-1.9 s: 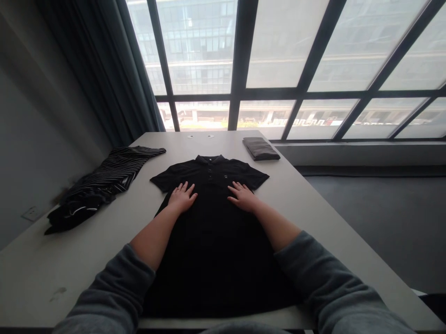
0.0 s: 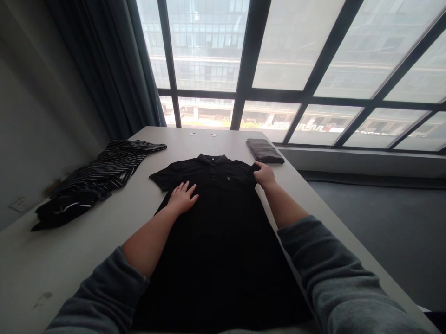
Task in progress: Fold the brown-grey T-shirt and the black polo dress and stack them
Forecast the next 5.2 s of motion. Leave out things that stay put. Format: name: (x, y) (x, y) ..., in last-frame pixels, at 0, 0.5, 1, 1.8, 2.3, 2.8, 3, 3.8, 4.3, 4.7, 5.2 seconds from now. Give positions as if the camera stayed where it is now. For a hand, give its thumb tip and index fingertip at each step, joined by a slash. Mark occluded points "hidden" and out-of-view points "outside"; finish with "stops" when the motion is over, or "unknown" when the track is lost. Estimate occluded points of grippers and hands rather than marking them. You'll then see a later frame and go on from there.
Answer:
black polo dress: (215, 212) (214, 213) (214, 212) (215, 211) (216, 212) (215, 210) (215, 212) (208, 211) stops
right hand: (254, 172)/(253, 163) (231, 191)/(229, 180) (230, 177)/(231, 170) (233, 169)/(245, 164) (239, 166)/(250, 161) (228, 165)/(237, 161) (227, 165)/(234, 160) (220, 166)/(227, 161) (220, 164)/(225, 161) stops

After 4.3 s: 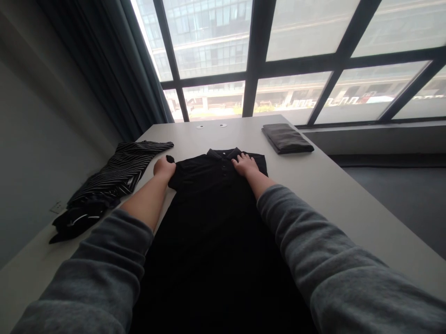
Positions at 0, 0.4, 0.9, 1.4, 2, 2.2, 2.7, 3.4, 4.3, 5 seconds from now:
left hand: (174, 164)/(171, 163) (216, 175)/(209, 174) (190, 185)/(186, 178) (180, 195)/(185, 187) (173, 188)/(176, 189) (183, 188)/(182, 185) (197, 203)/(193, 188) (199, 203)/(194, 188) (175, 290)/(184, 255) (226, 305)/(240, 272)
right hand: (232, 159)/(238, 155) (233, 157)/(236, 156) (233, 157)/(237, 157) (197, 168)/(197, 162) (190, 167)/(192, 159) (190, 168)/(192, 159) (190, 167)/(194, 158) (196, 168)/(195, 158) (247, 287)/(230, 255) outside/(244, 304)

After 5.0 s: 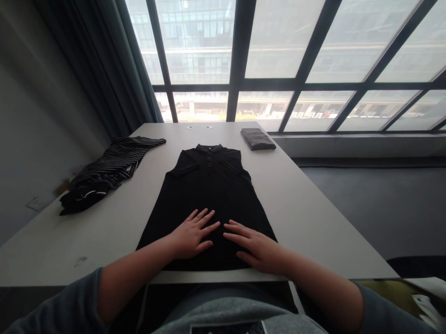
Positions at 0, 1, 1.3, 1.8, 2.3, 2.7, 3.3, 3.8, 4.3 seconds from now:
left hand: (211, 243)/(221, 223) (184, 253)/(191, 234) (184, 248)/(188, 234) (262, 246)/(264, 232) (271, 257)/(276, 239) (269, 268)/(275, 248) (233, 252)/(245, 245) (183, 238)/(188, 222) (166, 239)/(167, 221)
right hand: (238, 253)/(222, 234) (250, 218)/(252, 202) (258, 241)/(254, 220) (256, 180)/(257, 177) (250, 174)/(248, 173) (252, 176)/(249, 176) (254, 210)/(248, 195) (259, 257)/(240, 244) (236, 214)/(232, 197)

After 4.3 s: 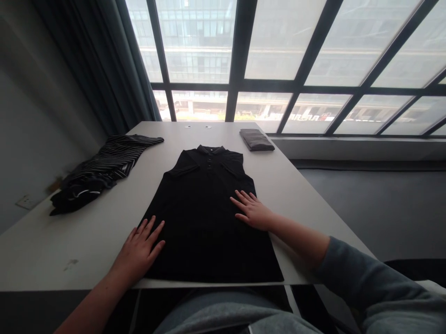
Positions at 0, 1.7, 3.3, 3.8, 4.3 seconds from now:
black polo dress: (208, 198) (183, 197) (201, 191) (209, 194) (204, 192)
left hand: (162, 241)/(163, 223) (136, 257)/(141, 252) (165, 245)/(174, 226) (166, 248)/(176, 225) (180, 218)/(187, 206)

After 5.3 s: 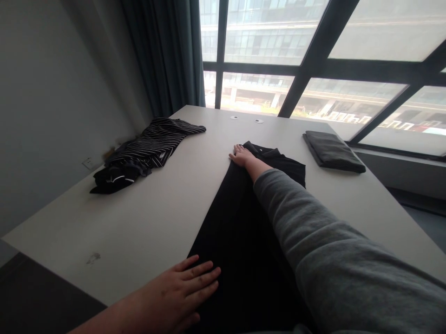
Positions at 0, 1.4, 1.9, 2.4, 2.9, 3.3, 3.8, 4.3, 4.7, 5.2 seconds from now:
black polo dress: (249, 212) (282, 231) (248, 217) (251, 215) (246, 216) (247, 214) stops
left hand: (196, 314)/(224, 288) outside (235, 295)/(245, 311) (255, 318)/(255, 308) (268, 187)/(263, 179) (261, 189)/(259, 184) (270, 196)/(271, 188) (268, 188)/(278, 185) stops

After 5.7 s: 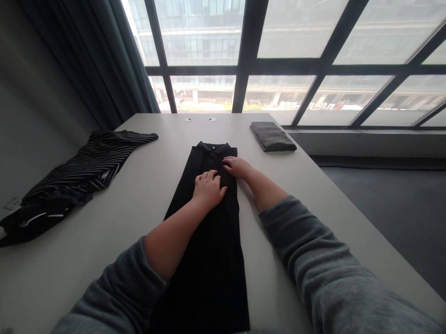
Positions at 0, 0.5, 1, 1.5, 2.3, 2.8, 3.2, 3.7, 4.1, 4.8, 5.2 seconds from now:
black polo dress: (208, 211) (207, 211) (207, 211) (207, 211) (209, 220) (207, 221) (209, 223) (207, 230) (206, 237) stops
left hand: (226, 189)/(223, 181) (250, 248)/(249, 219) (160, 289)/(168, 257) (169, 312)/(169, 273) outside outside outside outside outside (187, 333)/(198, 300) (199, 199)/(198, 186)
right hand: (224, 167)/(221, 162) (222, 165)/(222, 157) (204, 236)/(196, 213) outside/(211, 297) outside outside outside outside outside outside/(206, 329) (229, 193)/(226, 181)

